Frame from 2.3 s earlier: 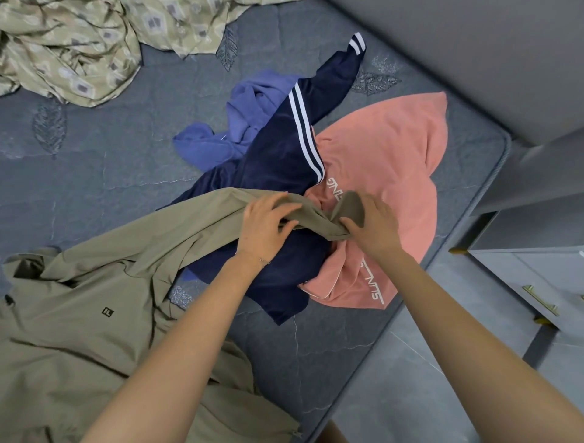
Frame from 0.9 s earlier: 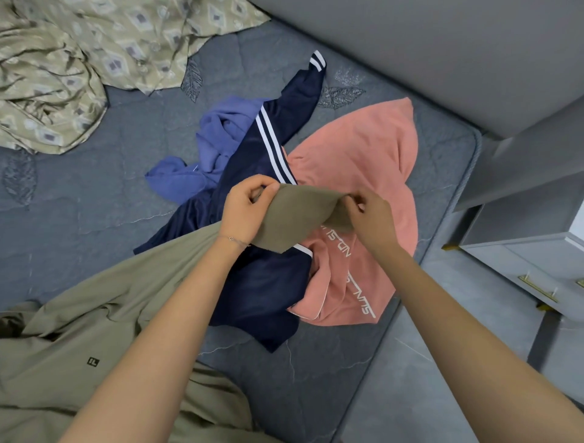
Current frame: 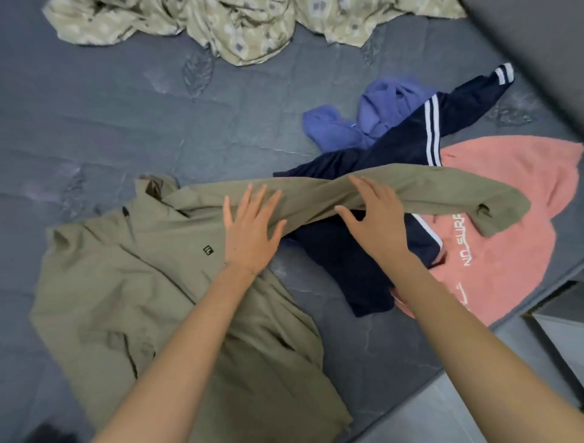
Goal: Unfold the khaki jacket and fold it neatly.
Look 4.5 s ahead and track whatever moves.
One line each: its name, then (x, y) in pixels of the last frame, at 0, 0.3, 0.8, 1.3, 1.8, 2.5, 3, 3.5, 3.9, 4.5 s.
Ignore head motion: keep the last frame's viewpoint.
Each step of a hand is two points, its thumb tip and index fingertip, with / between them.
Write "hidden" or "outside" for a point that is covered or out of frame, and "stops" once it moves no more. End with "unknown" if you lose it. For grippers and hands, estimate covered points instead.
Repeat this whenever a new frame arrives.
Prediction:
khaki hooded zip jacket: (182, 301) (182, 301) (182, 301) (210, 340) (189, 355) (191, 343) (187, 353) (175, 359) (164, 365) (184, 351)
left hand: (281, 219)/(276, 192) (182, 283)/(171, 255) (73, 351)/(40, 335) (70, 385)/(65, 388) (21, 408)/(32, 402) (9, 404)/(1, 426) (2, 416)/outside outside outside outside
right hand: (339, 207)/(354, 181) (238, 247)/(252, 211) (130, 309)/(133, 267) (93, 355)/(71, 321) (67, 381)/(6, 378) (25, 360)/(23, 343) (5, 376)/outside outside outside outside

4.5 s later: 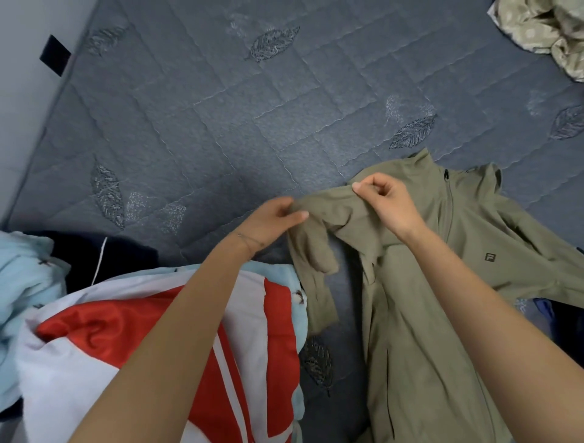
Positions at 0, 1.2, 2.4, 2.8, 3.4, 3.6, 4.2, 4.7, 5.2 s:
khaki hooded zip jacket: (429, 311) (424, 295) (431, 299) (431, 299) (431, 299) (431, 299) (435, 310) (431, 319) (442, 326)
left hand: (306, 215)/(306, 222) (163, 180)/(181, 175) (236, 179)/(235, 154) (346, 204)/(340, 162) (428, 306)/(418, 266) (414, 352)/(396, 315) (361, 414)/(364, 426) (339, 416)/(329, 398) outside/(449, 422)
right hand: (352, 186)/(359, 193) (258, 175)/(261, 185) (285, 191)/(296, 167) (385, 226)/(406, 192) (464, 318)/(486, 276) (467, 354)/(488, 312) (436, 422)/(461, 383) (428, 441)/(452, 402) (498, 433)/(518, 411)

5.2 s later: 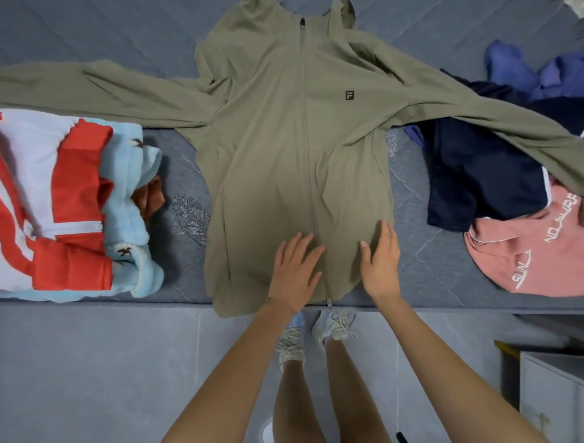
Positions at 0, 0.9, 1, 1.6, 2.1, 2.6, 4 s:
khaki hooded zip jacket: (297, 155) (295, 153) (298, 151) (311, 161) (307, 155) stops
left hand: (318, 270)/(320, 246) (325, 237)/(331, 249) (331, 238)/(334, 251) (361, 257)/(356, 230) (358, 224)/(348, 193) (311, 153)/(292, 120) (9, 53)/outside
right hand: (363, 242)/(384, 223) (352, 238)/(353, 249) (365, 241)/(376, 260) (436, 265)/(445, 288) (396, 227)/(418, 208) (359, 147)/(382, 114) (82, 53)/(97, 7)

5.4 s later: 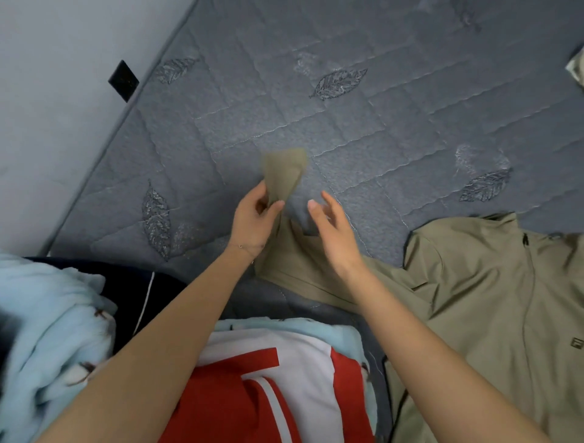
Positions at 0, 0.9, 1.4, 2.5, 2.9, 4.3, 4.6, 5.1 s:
khaki hooded zip jacket: (511, 365) (491, 380) (511, 393) outside outside outside outside outside
left hand: (279, 202)/(280, 187) (498, 324)/(498, 292) (541, 354)/(545, 323) outside outside outside outside outside
right hand: (308, 204)/(321, 192) outside outside outside outside outside outside outside

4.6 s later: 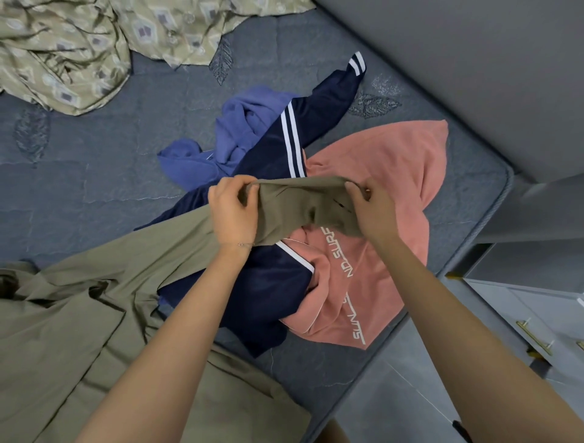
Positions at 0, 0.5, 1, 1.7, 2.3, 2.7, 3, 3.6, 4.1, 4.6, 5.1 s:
khaki hooded zip jacket: (82, 375) (54, 424) (92, 434) (109, 417) (119, 397) (119, 397) (112, 394) (105, 396) (86, 402) (7, 435) (49, 418)
left hand: (254, 186)/(255, 181) (219, 225)/(227, 223) outside outside outside outside outside outside outside outside outside
right hand: (348, 183)/(356, 199) (212, 206)/(215, 225) (57, 343)/(74, 311) (37, 402)/(43, 360) outside outside outside/(26, 255) outside outside outside outside

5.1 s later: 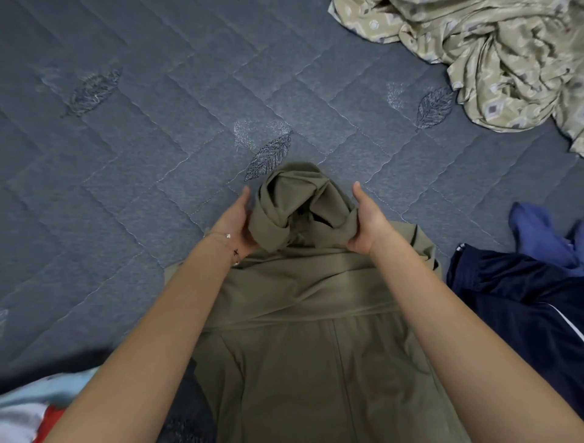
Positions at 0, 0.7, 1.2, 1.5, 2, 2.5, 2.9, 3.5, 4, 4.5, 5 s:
khaki hooded zip jacket: (315, 324) (313, 329) (310, 331) (315, 335) (324, 356) (322, 359) (322, 359) (322, 359) (319, 360) (320, 373) (312, 318)
left hand: (252, 185)/(285, 195) (249, 207)/(261, 195) (274, 215)/(274, 193) (270, 228)/(269, 217) (288, 344)/(290, 325) (308, 427)/(312, 385) outside outside outside outside (244, 403)/(233, 392)
right hand: (351, 183)/(318, 199) (324, 201)/(307, 206) (311, 213)/(299, 205) (316, 216)/(326, 201) (343, 346)/(337, 328) (355, 415)/(350, 362) outside outside outside outside (386, 360)/(373, 345)

